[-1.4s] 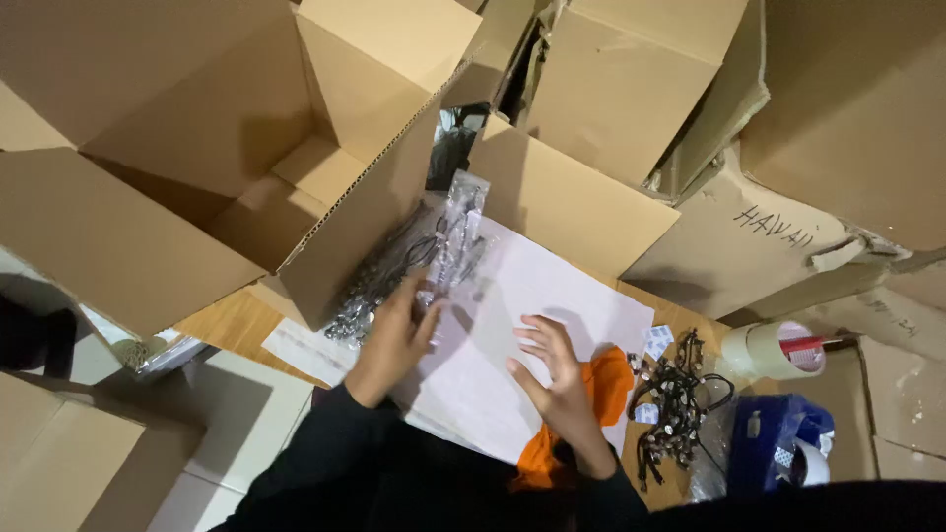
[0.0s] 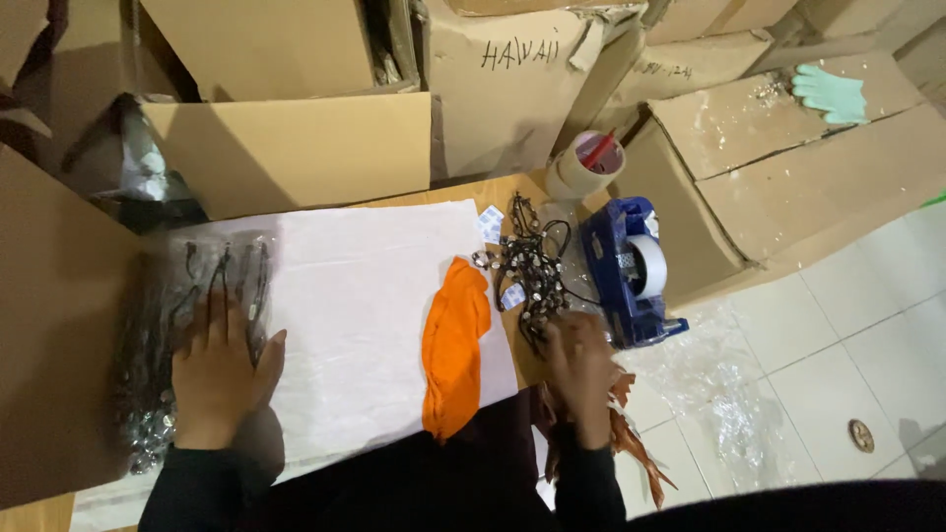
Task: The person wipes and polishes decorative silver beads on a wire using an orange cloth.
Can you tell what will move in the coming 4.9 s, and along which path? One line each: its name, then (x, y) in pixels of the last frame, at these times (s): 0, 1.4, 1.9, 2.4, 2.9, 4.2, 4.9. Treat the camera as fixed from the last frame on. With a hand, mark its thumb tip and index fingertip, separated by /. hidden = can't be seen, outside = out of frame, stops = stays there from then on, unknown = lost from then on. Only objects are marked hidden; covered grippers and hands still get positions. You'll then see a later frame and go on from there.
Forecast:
black cord necklace with silver beads: (544, 322) (477, 332) (413, 291) (402, 289) (364, 305) stops
left hand: (279, 339)/(231, 295) (442, 395)/(425, 319) (366, 328)/(379, 340) (315, 324)/(333, 320) (343, 331)/(328, 298) (352, 333)/(340, 317) (348, 333)/(333, 330)
right hand: (549, 328)/(558, 319) (482, 337)/(485, 323) (447, 282)/(446, 262) (455, 248)/(458, 241) (390, 304)/(382, 282) (371, 335)/(371, 331) (364, 333)/(362, 318)

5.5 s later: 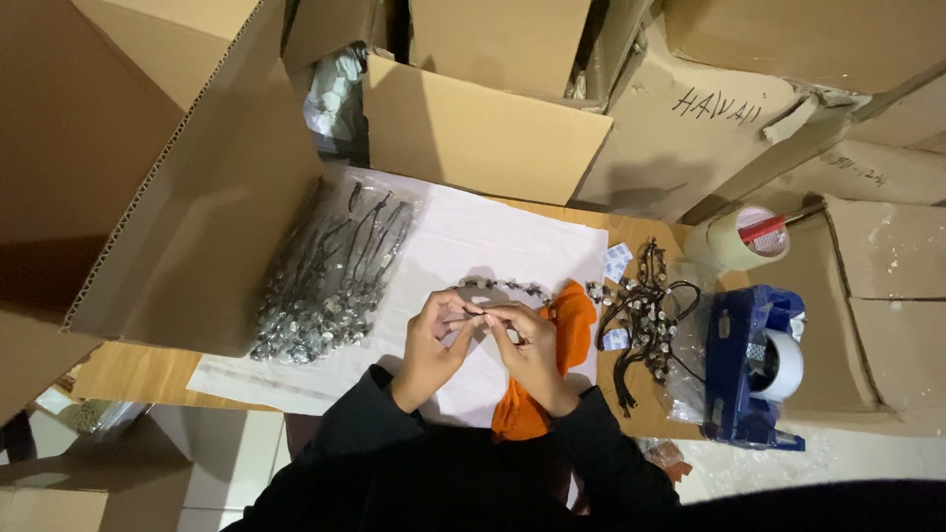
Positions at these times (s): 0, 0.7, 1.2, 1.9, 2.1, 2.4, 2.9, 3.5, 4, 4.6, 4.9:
orange cloth: (553, 358) (553, 358) (553, 358) (553, 358) (553, 358) (539, 389) (575, 346) (498, 329) (516, 376) (508, 365) (503, 365)
black cord necklace with silver beads: (498, 293) (501, 294) (501, 295) (491, 301) (493, 301) (490, 302) (492, 308) (464, 293) (493, 299) (472, 314) (486, 286)
left hand: (475, 320)/(461, 307) (475, 323)/(454, 296) (480, 323)/(468, 300) (437, 303)/(442, 295) (440, 303)/(446, 297) (442, 314)/(431, 288) (442, 316)/(447, 298) (460, 312)/(456, 274) (472, 312)/(472, 313) (460, 374)/(465, 318) (482, 291)/(488, 267)
right hand: (490, 317)/(484, 312) (485, 325)/(481, 325) (489, 321)/(488, 319) (524, 318)/(543, 310) (531, 356)/(545, 333) (562, 344)/(562, 326) (591, 356)/(592, 339) (532, 286)/(512, 276) (476, 327)/(488, 322) (498, 288)/(500, 294) (488, 289)/(492, 295)

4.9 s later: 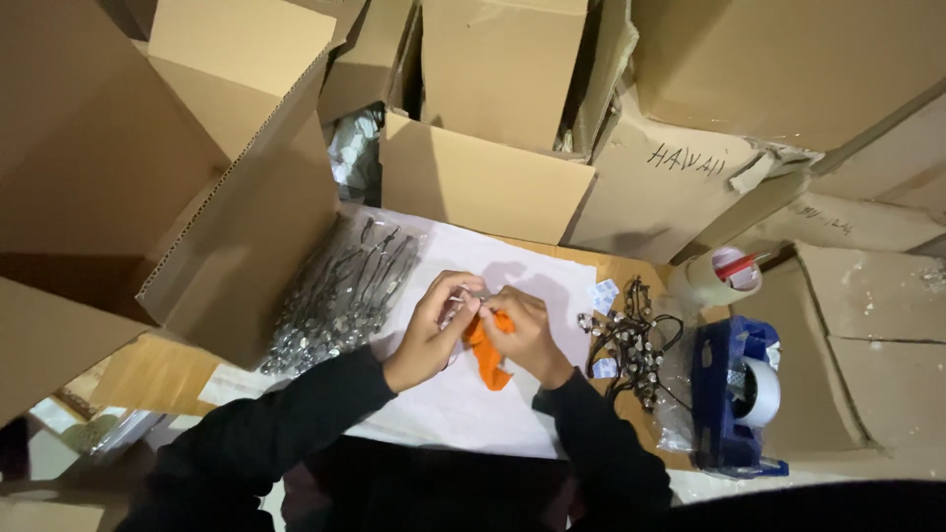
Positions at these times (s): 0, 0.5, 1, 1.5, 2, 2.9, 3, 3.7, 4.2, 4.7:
orange cloth: (489, 349) (489, 255) (437, 252) (461, 270) (472, 283) (480, 302) (485, 305) (472, 308) (473, 312) (480, 300)
black cord necklace with silver beads: (479, 300) (464, 319) (445, 305) (460, 303) (457, 310) stops
left hand: (475, 301)/(481, 281) (473, 288)/(460, 276) (469, 297)/(468, 266) (477, 300)/(475, 265) (475, 304)/(477, 267) (476, 303)/(474, 276) (477, 301)/(473, 275) (472, 299)/(469, 273) (466, 309)/(472, 276) (468, 303)/(468, 281)
right hand: (481, 305)/(485, 310) (535, 300)/(558, 296) (479, 296)/(472, 277) (517, 274)/(509, 268) (488, 284)/(487, 278) (510, 268)/(510, 261) (511, 268)/(513, 261) (488, 291)/(485, 279) (478, 292)/(473, 281) (486, 285)/(487, 277)

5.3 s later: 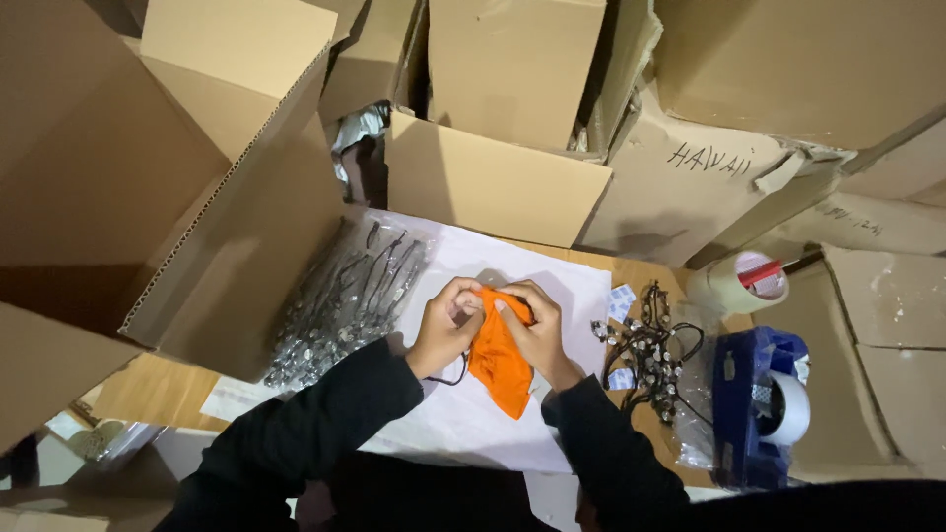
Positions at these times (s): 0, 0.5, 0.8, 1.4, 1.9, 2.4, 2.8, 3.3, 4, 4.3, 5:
orange cloth: (501, 355) (500, 354) (500, 351) (500, 346) (500, 342) (498, 351) (498, 353) (499, 351) (500, 346) (509, 334) (495, 338)
left hand: (481, 314)/(481, 291) (480, 311)/(481, 286) (481, 311)/(480, 285) (483, 306)/(475, 279) (485, 307)/(476, 280) (485, 311)/(479, 281) (485, 312)/(479, 281) (484, 311)/(479, 283) (481, 308)/(481, 290) (479, 298)/(478, 289) (468, 295)/(474, 289)
right hand: (499, 299)/(499, 290) (501, 298)/(496, 289) (502, 297)/(498, 290) (508, 295)/(515, 292) (530, 283)/(527, 284) (497, 304)/(506, 296) (500, 301)/(506, 294) (493, 308)/(507, 303) (499, 298)/(503, 293) (541, 275)/(538, 275) (493, 300)/(492, 289)

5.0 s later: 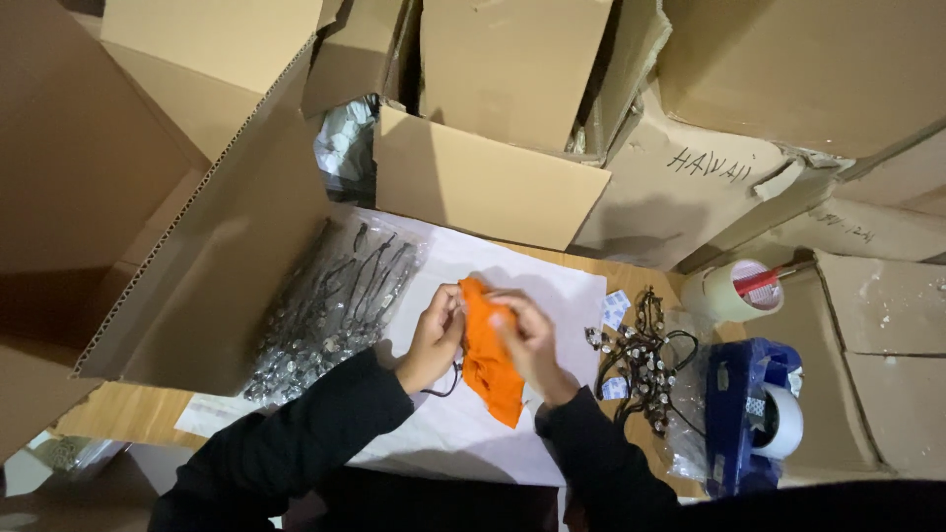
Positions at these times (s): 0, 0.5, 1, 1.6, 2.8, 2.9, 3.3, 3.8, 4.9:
orange cloth: (491, 355) (496, 351) (502, 351) (497, 352) (494, 365) (494, 366) (496, 365) (494, 366) (489, 378)
left hand: (463, 307)/(469, 302) (469, 309)/(474, 300) (472, 312)/(474, 307) (476, 315)/(480, 309) (481, 330)/(473, 312) (480, 327)/(483, 318) (488, 328)/(495, 320) (479, 315)/(488, 313) (433, 278)/(438, 279)
right hand: (490, 315)/(488, 303) (508, 306)/(516, 295) (528, 299)/(533, 308) (498, 310)/(497, 306) (499, 316)/(485, 336) (506, 313)/(495, 337) (502, 314)/(492, 319) (494, 315)/(479, 323) (477, 334)/(480, 353)

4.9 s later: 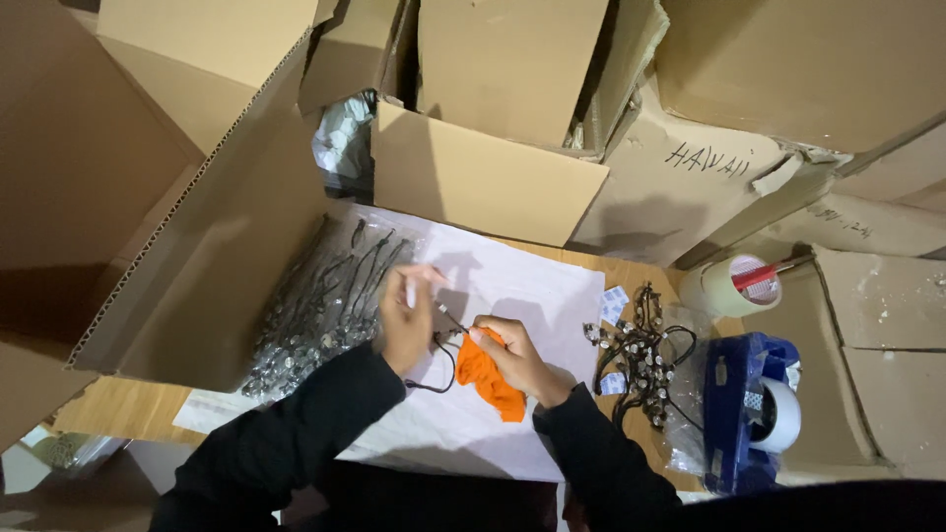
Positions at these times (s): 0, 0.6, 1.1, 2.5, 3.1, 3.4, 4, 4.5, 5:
orange cloth: (486, 375) (486, 365) (477, 374) (488, 331) (490, 329) (484, 331) (491, 336) (491, 343) (489, 347)
left hand: (428, 275)/(434, 277) (445, 283)/(443, 306) (410, 265)/(418, 289) (487, 324)/(484, 324) (483, 314)/(484, 301) (480, 316)/(485, 301) (483, 309)/(488, 300) (436, 272)/(429, 270) (401, 255)/(383, 255)
right hand: (473, 331)/(477, 350) (482, 322)/(485, 347) (467, 346)/(465, 349) (501, 324)/(492, 317) (499, 307)/(503, 300) (493, 311)/(476, 305) (501, 303)/(499, 300) (499, 310)/(505, 315) (491, 320)/(499, 316)

